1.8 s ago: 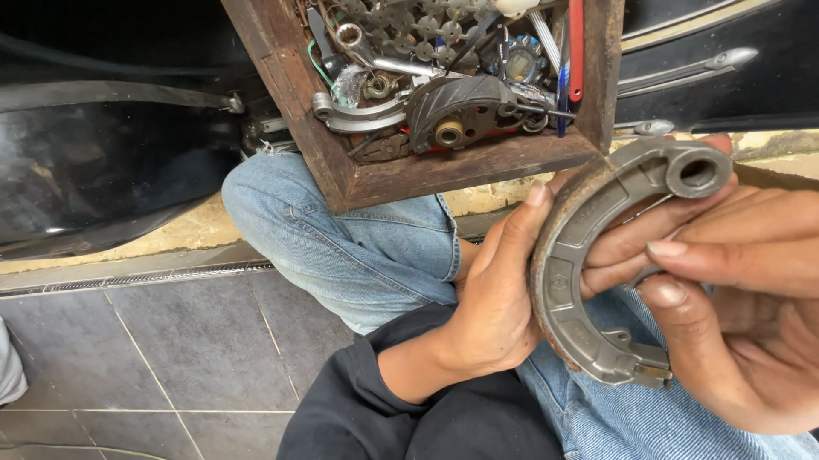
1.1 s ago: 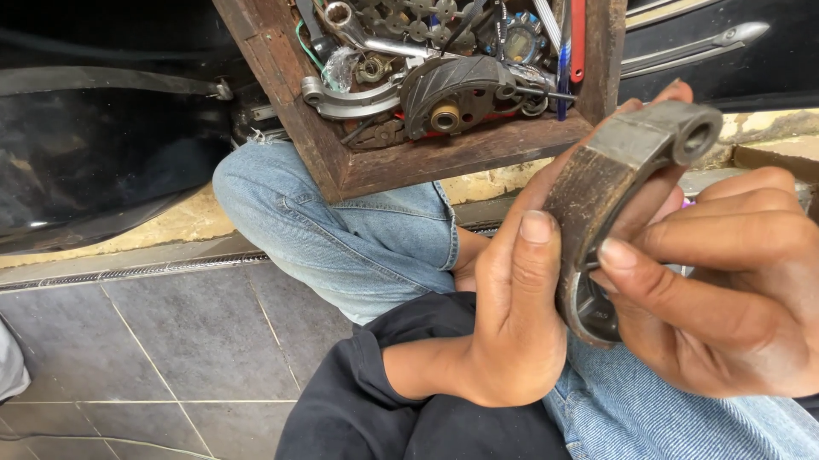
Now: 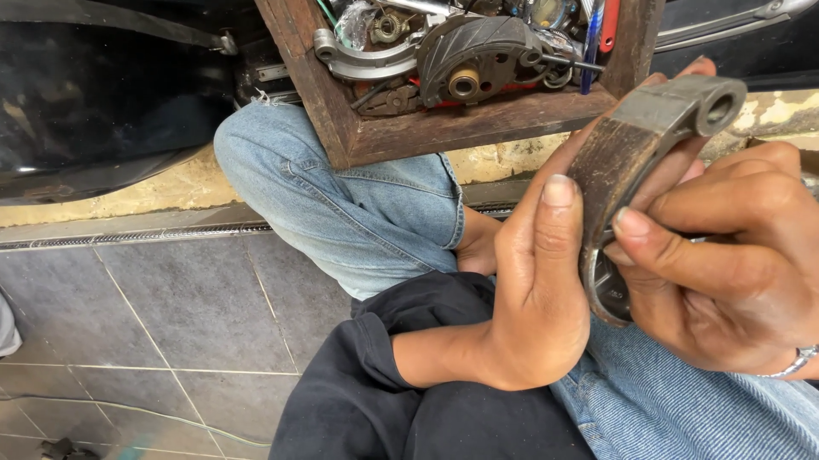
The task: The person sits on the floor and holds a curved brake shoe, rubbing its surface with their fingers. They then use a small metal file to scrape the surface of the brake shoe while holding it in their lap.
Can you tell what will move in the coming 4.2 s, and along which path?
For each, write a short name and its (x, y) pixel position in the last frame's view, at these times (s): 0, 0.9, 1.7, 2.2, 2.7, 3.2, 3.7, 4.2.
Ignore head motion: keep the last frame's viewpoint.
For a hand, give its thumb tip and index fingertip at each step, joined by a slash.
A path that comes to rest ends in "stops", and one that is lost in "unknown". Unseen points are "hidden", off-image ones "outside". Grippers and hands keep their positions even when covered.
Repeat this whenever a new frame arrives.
curved metal brake shoe: (612, 181) (603, 184) (603, 183) (597, 187) stops
small metal file: (608, 238) (594, 256) hidden hidden hidden hidden (586, 247) hidden
left hand: (579, 186)/(643, 99) (574, 189)/(649, 105) (552, 189)/(603, 128) (545, 190)/(598, 129) stops
right hand: (615, 225)/(609, 236) (610, 232)/(611, 252) (610, 234)/(604, 261) (595, 230)/(588, 258) (604, 236)/(589, 257) (603, 232)/(598, 258) (599, 227)/(595, 255) (601, 258)/(593, 275)

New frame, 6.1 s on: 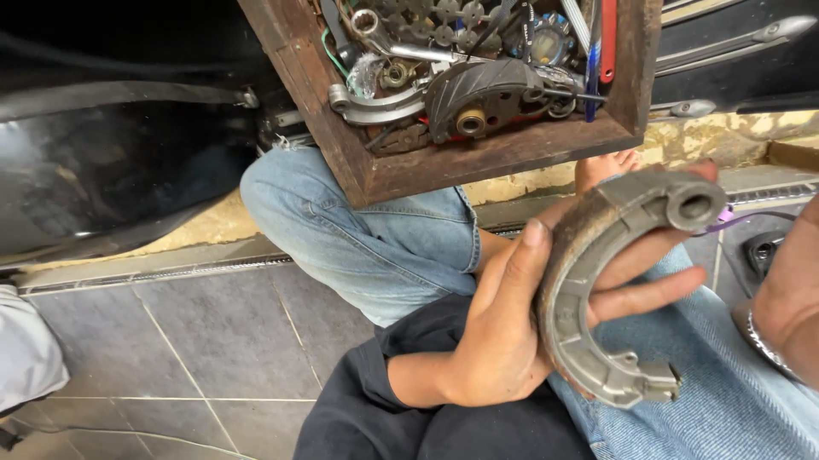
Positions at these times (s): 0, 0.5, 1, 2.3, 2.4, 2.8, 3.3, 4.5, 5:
curved metal brake shoe: (573, 266) (573, 281) (563, 295) (455, 249) (446, 256) (465, 227) (475, 211) (485, 249) (479, 256)
small metal file: hidden hidden (744, 171) hidden hidden hidden (669, 168) (664, 171) (661, 174)
left hand: (534, 223)/(633, 186) (569, 215)/(654, 194) (560, 225)/(682, 211) (423, 238)/(507, 197) (426, 236)/(510, 185) (454, 211)/(492, 160) (457, 207)/(507, 141) (461, 239)/(531, 184) (455, 248)/(518, 193)

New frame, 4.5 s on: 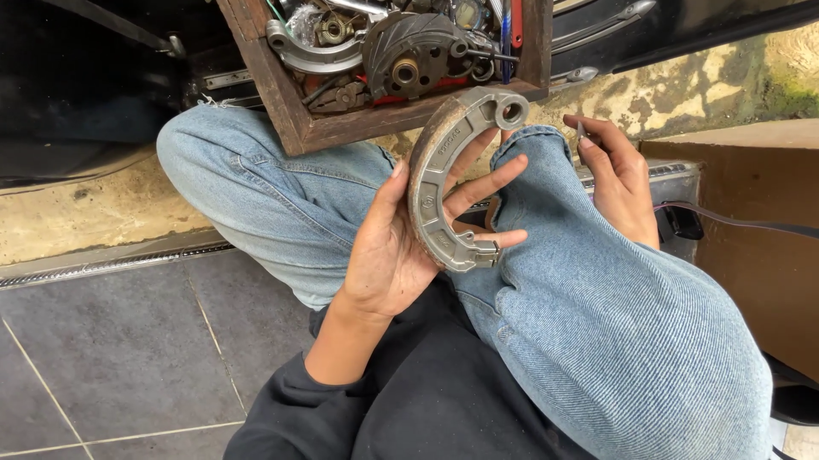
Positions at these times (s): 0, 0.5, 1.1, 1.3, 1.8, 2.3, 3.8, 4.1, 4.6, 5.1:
curved metal brake shoe: (429, 176) (423, 185) (409, 191) (414, 188) (430, 163) (434, 135) (425, 128) (419, 134) (380, 161) (395, 200)
small metal file: (580, 130) (577, 132) (574, 136) (572, 136) (561, 143) (554, 137) (543, 137) (596, 151) (596, 141) (805, 137)
left hand: (405, 161)/(467, 117) (400, 172)/(456, 127) (384, 176)/(440, 131) (390, 177)/(446, 128) (408, 151)/(463, 115) (411, 122)/(464, 91) (402, 121)/(451, 85) (392, 130)/(446, 85) (359, 173)/(421, 112) (326, 203)/(491, 115)
right hand: (587, 146)/(569, 122) (583, 147)/(564, 125) (581, 150)/(562, 129) (579, 150)/(557, 130) (568, 156)/(549, 137) (559, 151)/(542, 128) (550, 149)/(539, 117) (577, 152)/(573, 108) (610, 162)/(590, 123) (773, 174)/(793, 83)

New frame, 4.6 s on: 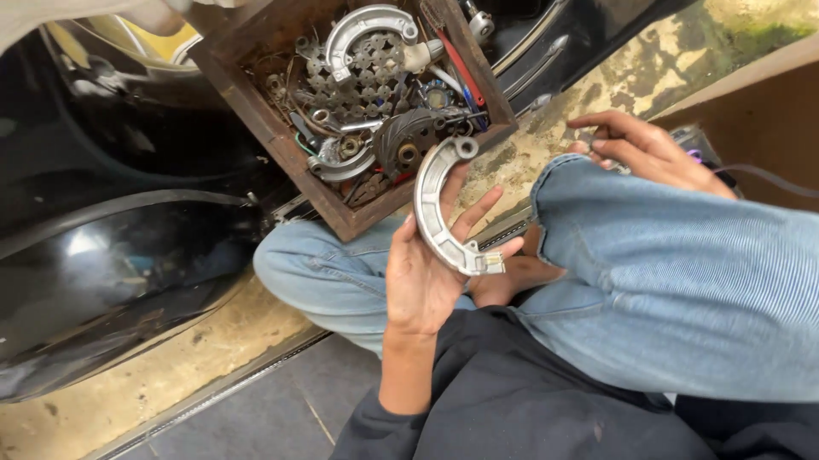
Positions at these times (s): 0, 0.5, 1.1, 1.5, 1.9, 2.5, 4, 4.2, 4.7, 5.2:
curved metal brake shoe: (429, 204) (458, 213) (528, 118) (514, 114) (499, 122) (499, 133) (491, 140) (494, 139) (489, 145) (484, 150)
small metal file: (584, 135) (688, 77) (562, 170) (554, 173) (545, 186) (546, 200) (556, 195) (555, 182) (552, 187) (541, 209)
left hand: (417, 217)/(445, 161) (417, 227)/(500, 138) (492, 182)/(561, 107) (509, 188)/(519, 115) (507, 200)/(480, 141) (491, 199)/(512, 126) (481, 202)/(492, 118) (487, 203)/(493, 119) (481, 206)/(489, 124) (471, 209)/(485, 140)
right hand: (602, 146)/(573, 125) (688, 104)/(661, 56) (573, 187)/(571, 159) (564, 179)/(563, 164) (546, 175)/(546, 180) (544, 182)/(554, 196) (560, 189)/(574, 191) (555, 176)/(573, 176) (560, 181)/(576, 182) (546, 203)/(552, 206)

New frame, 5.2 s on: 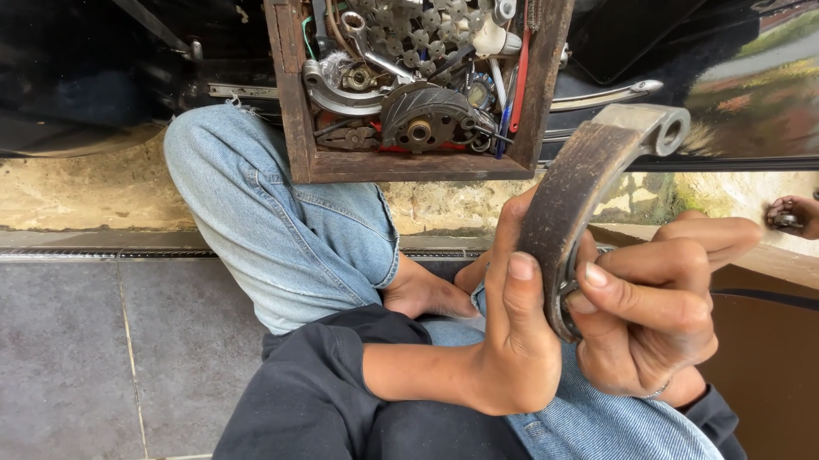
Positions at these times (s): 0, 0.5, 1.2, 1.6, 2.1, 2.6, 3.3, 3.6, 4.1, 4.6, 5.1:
curved metal brake shoe: (571, 199) (560, 202) (559, 201) (558, 202) (550, 204) (550, 200) (557, 189) (558, 189) (558, 186) (549, 186) (544, 190)
small metal file: (571, 287) (560, 293) (563, 284) (557, 288) (552, 290) (558, 279) (556, 272) (558, 269) (559, 268) (555, 263) (547, 265)
left hand: (521, 251)/(569, 189) (509, 252)/(563, 194) (512, 248)/(557, 189) (508, 248)/(557, 194) (504, 243)/(560, 197) (500, 246)/(560, 204) (505, 235)/(560, 190) (505, 235)/(558, 190) (506, 232)/(560, 188) (497, 232)/(552, 182) (499, 232)/(550, 195)
right hand: (577, 283)/(588, 293) (560, 290)/(572, 297) (568, 284)/(578, 289) (563, 288)/(570, 292) (558, 280)/(567, 294) (565, 258)/(574, 285) (559, 251)/(569, 274) (563, 255)/(568, 266) (566, 254)/(573, 273) (565, 245)/(572, 273) (554, 252)/(562, 268)

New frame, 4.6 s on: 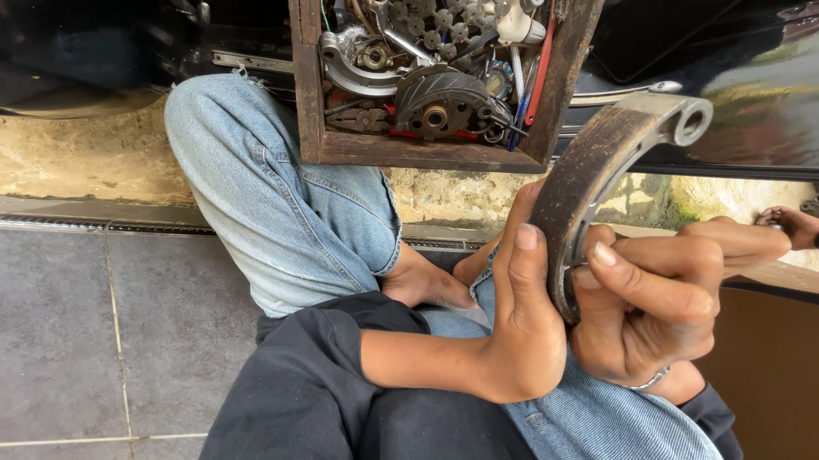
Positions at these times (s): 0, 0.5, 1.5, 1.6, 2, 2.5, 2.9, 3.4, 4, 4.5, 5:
curved metal brake shoe: (582, 183) (575, 187) (588, 189) (588, 189) (587, 195) (568, 195) (568, 188) (582, 190) (583, 188) (605, 187) (600, 190)
small metal file: (577, 263) (569, 264) (580, 269) (578, 272) (579, 278) (565, 276) (566, 275) (570, 282) (574, 273) (589, 269) (574, 282)
left hand: (525, 227)/(583, 179) (524, 227)/(580, 192) (532, 232)/(587, 190) (531, 230)/(585, 190) (539, 235)/(600, 182) (521, 236)/(567, 182) (513, 231)/(578, 176) (524, 234)/(579, 179) (529, 228)/(582, 175) (554, 209)/(609, 174) (547, 208)/(607, 171)
right hand: (587, 245)/(595, 274) (577, 252)/(586, 269) (585, 254)/(593, 273) (584, 253)/(596, 278) (587, 264)/(600, 279) (600, 256)/(596, 263) (590, 253)/(586, 276) (582, 274)/(583, 277) (589, 251)/(584, 274) (596, 269)/(605, 276) (587, 276)/(599, 285)

